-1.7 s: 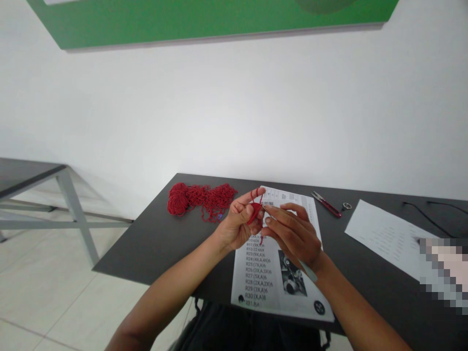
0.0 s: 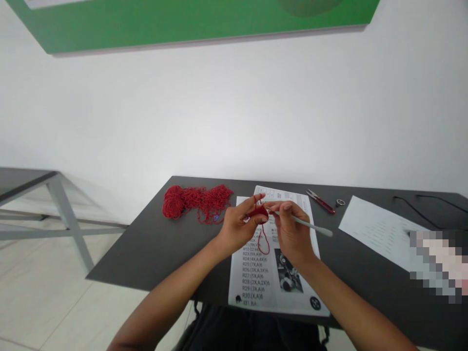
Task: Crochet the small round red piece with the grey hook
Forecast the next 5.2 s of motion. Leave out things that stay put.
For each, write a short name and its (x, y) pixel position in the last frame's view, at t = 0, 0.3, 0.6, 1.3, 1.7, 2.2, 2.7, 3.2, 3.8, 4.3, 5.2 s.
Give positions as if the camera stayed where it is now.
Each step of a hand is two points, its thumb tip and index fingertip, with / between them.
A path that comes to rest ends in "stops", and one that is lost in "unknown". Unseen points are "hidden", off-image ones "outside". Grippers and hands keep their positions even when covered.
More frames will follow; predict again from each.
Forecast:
grey crochet hook: (301, 222) (295, 221) (291, 216) (288, 208) (295, 211) (296, 212) (296, 212) (296, 212) (296, 212) (296, 213) (287, 222)
left hand: (269, 218)/(266, 196) (267, 216)/(265, 193) (263, 206)/(264, 195) (261, 208)/(261, 194) (255, 208)/(259, 191) (254, 210)/(261, 192) (254, 211)/(261, 192) (254, 212)/(260, 193) (254, 213)/(261, 192) (254, 212)/(261, 192) (262, 208)/(260, 191)
right hand: (281, 203)/(271, 212) (263, 207)/(265, 208) (260, 208)/(266, 206) (264, 207)/(268, 205) (266, 205)/(271, 203) (268, 206)/(273, 204) (268, 207)/(273, 205) (268, 207)/(273, 205) (268, 207)/(273, 206) (268, 207)/(273, 206) (260, 206)/(264, 206)

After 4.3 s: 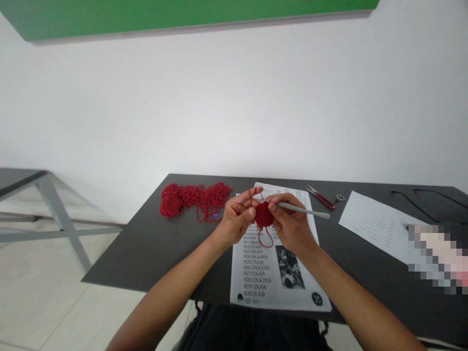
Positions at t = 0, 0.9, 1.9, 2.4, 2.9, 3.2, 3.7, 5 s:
small round red crochet piece: (264, 214) (257, 208) (260, 202) (259, 206) (259, 205) (263, 205) (262, 209) (257, 203)
grey crochet hook: (299, 210) (289, 218) (286, 225) (289, 222) (295, 226) (286, 232) (299, 223) (286, 238)
left hand: (256, 210)/(262, 188) (263, 205)/(260, 188) (263, 208)/(263, 187) (252, 200)/(261, 188) (263, 206)/(261, 190) stops
right hand: (269, 204)/(275, 202) (261, 203)/(265, 202) (266, 204)/(265, 204) (265, 204)/(266, 205) (266, 205)/(267, 206) (265, 209)/(266, 207) (270, 204)/(270, 205) (263, 214)/(259, 214)

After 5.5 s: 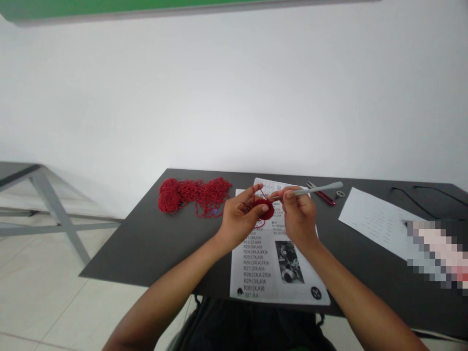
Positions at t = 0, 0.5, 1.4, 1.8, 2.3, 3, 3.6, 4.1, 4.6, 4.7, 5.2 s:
small round red crochet piece: (265, 209) (265, 209) (260, 204) (260, 202) (261, 204) (251, 194) (256, 202) (257, 199) (258, 211) stops
grey crochet hook: (309, 191) (317, 192) (284, 224) (293, 234) (303, 228) (282, 230) (295, 201) (293, 223) (300, 213) (298, 215) (297, 217)
left hand: (271, 206)/(263, 185) (269, 207)/(263, 185) (261, 204)/(266, 189) (269, 201)/(261, 184) (265, 202)/(262, 188) (253, 192)/(257, 190) (262, 200)/(257, 192) (268, 202)/(263, 197) (246, 184)/(252, 195) (245, 183)/(260, 185) (265, 212)/(254, 167)
right hand: (286, 189)/(278, 196) (284, 193)/(279, 199) (265, 209)/(258, 209) (270, 211)/(261, 204) (269, 209)/(264, 205) (261, 209)/(256, 209) (277, 192)/(271, 201) (266, 203)/(258, 203) (271, 205)/(264, 207) (268, 207)/(262, 210) (264, 210)/(260, 211)

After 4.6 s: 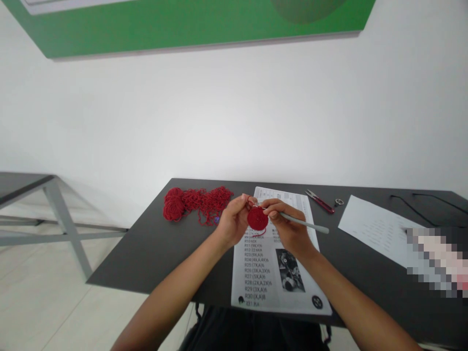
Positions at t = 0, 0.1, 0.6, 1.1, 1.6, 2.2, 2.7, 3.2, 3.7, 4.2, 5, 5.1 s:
small round red crochet piece: (257, 218) (256, 221) (255, 219) (252, 218) (251, 214) (248, 212) (247, 210) (248, 213) (255, 213) (257, 215) (258, 214) (256, 209)
grey crochet hook: (296, 220) (294, 222) (294, 224) (295, 219) (293, 220) (292, 225) (290, 229) (288, 213) (291, 215) (297, 206) (282, 204) (278, 196)
left hand: (246, 193)/(252, 204) (245, 192)/(260, 194) (264, 220)/(254, 177) (260, 217)/(250, 175) (258, 215)/(246, 173) (253, 211)/(248, 176) (250, 209)/(247, 179) (250, 211)/(253, 184) (265, 212)/(253, 179) (268, 215)/(252, 180) (262, 208)/(263, 206) (256, 201)/(257, 205)
right hand: (269, 213)/(263, 215) (267, 214)/(261, 218) (263, 217)/(259, 219) (268, 216)/(263, 216) (269, 213)/(262, 213) (270, 215)/(263, 217) (267, 219)/(260, 220) (279, 206)/(272, 213) (271, 205)/(267, 204) (276, 200)/(271, 205) (263, 204)/(261, 204) (261, 205)/(259, 202)

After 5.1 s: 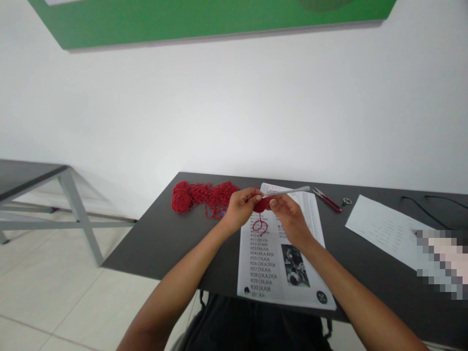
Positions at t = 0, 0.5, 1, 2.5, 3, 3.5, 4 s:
small round red crochet piece: (263, 204) (248, 194) (238, 189) (248, 192) (251, 196) (262, 204) (258, 201)
grey crochet hook: (286, 192) (269, 180) (260, 174) (256, 187) (270, 190) (276, 190) (284, 188)
left hand: (264, 196)/(264, 200) (253, 186)/(250, 190) (243, 179)/(241, 185) (248, 183)/(250, 184) (253, 187)/(253, 188) (272, 204)/(265, 187) (265, 200)/(259, 194)
right hand: (269, 200)/(266, 198) (240, 237)/(229, 230) (220, 226)/(219, 219) (251, 206)/(255, 208) (274, 183)/(267, 190) (280, 181)/(274, 191) (285, 175)/(281, 189)

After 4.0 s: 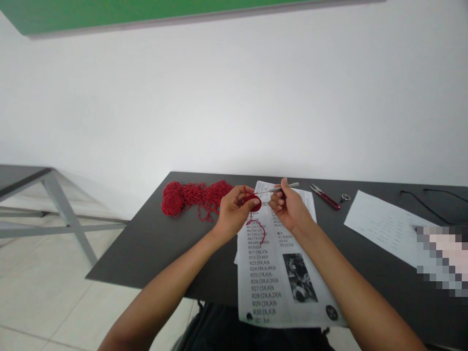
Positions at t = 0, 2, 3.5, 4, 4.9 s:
grey crochet hook: (280, 187) (292, 183) hidden hidden hidden
left hand: (260, 201)/(254, 195) (257, 202)/(257, 195) (255, 195)/(254, 202) (252, 191)/(249, 201) (251, 191)/(249, 199)
right hand: (281, 174)/(277, 188) (286, 173)/(284, 187) (259, 197)/(256, 202) (266, 188)/(271, 191) (261, 194)/(262, 189)

